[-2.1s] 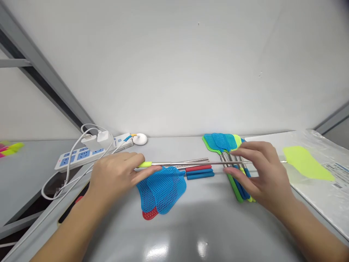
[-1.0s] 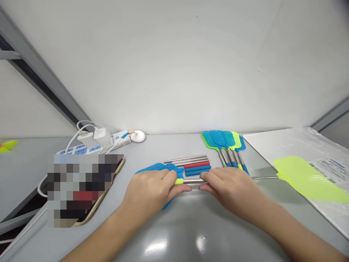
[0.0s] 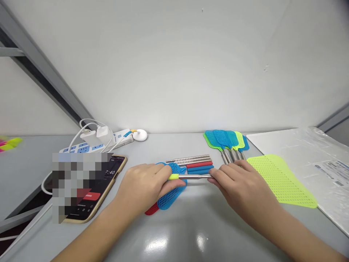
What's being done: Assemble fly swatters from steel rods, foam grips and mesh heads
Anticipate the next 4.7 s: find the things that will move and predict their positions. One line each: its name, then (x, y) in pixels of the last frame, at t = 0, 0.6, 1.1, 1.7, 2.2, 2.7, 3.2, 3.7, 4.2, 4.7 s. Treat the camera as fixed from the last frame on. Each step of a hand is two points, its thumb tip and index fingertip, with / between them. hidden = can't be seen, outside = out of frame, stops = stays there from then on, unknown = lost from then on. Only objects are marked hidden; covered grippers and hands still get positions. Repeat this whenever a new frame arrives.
yellow-green fly swatter: (229, 175) (217, 168) (201, 161) (195, 177) (185, 142) (200, 169) (247, 144) (239, 155) stops
left hand: (183, 182)/(162, 183) (172, 174)/(155, 176) (164, 166)/(146, 170) (183, 180)/(163, 184) (179, 170)/(182, 175) (210, 216)/(208, 234) (191, 205)/(190, 211) (193, 208)/(190, 215) (192, 208)/(190, 213) (192, 203)/(189, 206)
right hand: (212, 178)/(212, 179) (227, 170)/(224, 168) (240, 170)/(230, 144) (220, 184)/(212, 155) (219, 173)/(235, 141) (209, 195)/(201, 189) (249, 148)/(245, 149) (242, 157)/(240, 159) (242, 148)/(242, 151) (224, 191)/(221, 193)

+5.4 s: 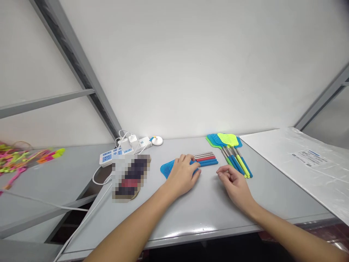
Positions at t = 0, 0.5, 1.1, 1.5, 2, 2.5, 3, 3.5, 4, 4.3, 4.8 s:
steel rod: (200, 154) (197, 156) (197, 147) (203, 156) (207, 148) (229, 189) (251, 160) (232, 151) (230, 152) (228, 152) (234, 163)
red foam grip: (205, 159) (205, 159) (205, 159) (200, 160) (210, 146) (225, 172) (213, 174) (205, 169) (202, 167) (199, 168) (203, 174)
left hand: (200, 171)/(201, 168) (210, 180)/(203, 166) (212, 182)/(204, 166) (213, 183)/(204, 166) (212, 181)/(203, 164) (221, 184)/(216, 164) (213, 180)/(216, 173) (206, 172)/(208, 170) (202, 171)/(204, 170) (201, 170)/(203, 169) (206, 176)/(207, 176)
right hand: (220, 174)/(219, 177) (198, 150)/(197, 152) (203, 149)/(201, 149) (204, 159)/(208, 161) (208, 152)/(211, 152) (224, 177)/(227, 177) (232, 158)/(224, 162) (227, 145)/(222, 156) (226, 146)/(224, 154) (223, 147)/(221, 155) (217, 161)/(214, 166)

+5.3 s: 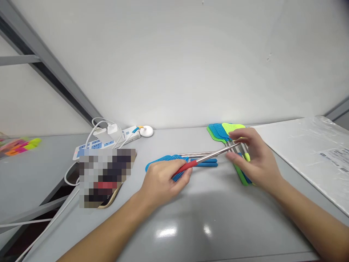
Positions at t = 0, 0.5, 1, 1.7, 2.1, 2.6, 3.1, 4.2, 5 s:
steel rod: (217, 153) (209, 175) (205, 181) (202, 184) (203, 170) (173, 146) (184, 153) (184, 152) (175, 142)
red foam grip: (184, 167) (183, 176) (184, 180) (186, 183) (194, 171) (163, 154) (173, 160) (173, 160) (171, 156)
blue mesh swatter head: (170, 162) (170, 162) (170, 162) (170, 162) (170, 162) (170, 162) (174, 196) (178, 190) (196, 168)
left hand: (189, 170)/(190, 168) (175, 163)/(184, 166) (174, 170)/(190, 171) (184, 171)/(193, 171) (190, 173)/(187, 173) (170, 153)/(164, 160) (179, 160)/(178, 164) (180, 159)/(176, 165) (182, 153)/(179, 164)
right hand: (227, 153)/(228, 139) (210, 180)/(210, 180) (206, 183)/(210, 189) (204, 185)/(209, 192) (205, 171)/(202, 163) (185, 208)/(174, 178) (185, 207)/(174, 186) (190, 192)/(187, 170) (205, 172)/(201, 156)

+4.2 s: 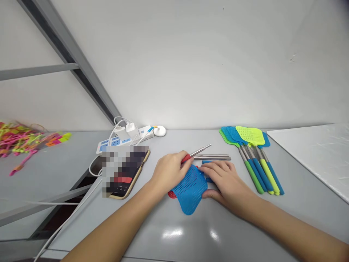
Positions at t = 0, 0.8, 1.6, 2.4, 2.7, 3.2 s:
steel rod: (196, 152) (188, 142) (217, 166) (219, 168) (218, 168) (218, 173)
blue mesh swatter head: (190, 188) (209, 168) (264, 138) (267, 137) (268, 137) (259, 142)
left hand: (193, 159)/(188, 164) (196, 153)/(192, 163) (212, 172)/(211, 188) (212, 174)/(212, 190) (213, 174)/(212, 189) (213, 176)/(212, 194)
right hand: (201, 192)/(199, 170) (218, 173)/(214, 157) (261, 141)/(265, 157) (260, 142)/(256, 145) (258, 143)/(257, 152) (249, 149)/(247, 152)

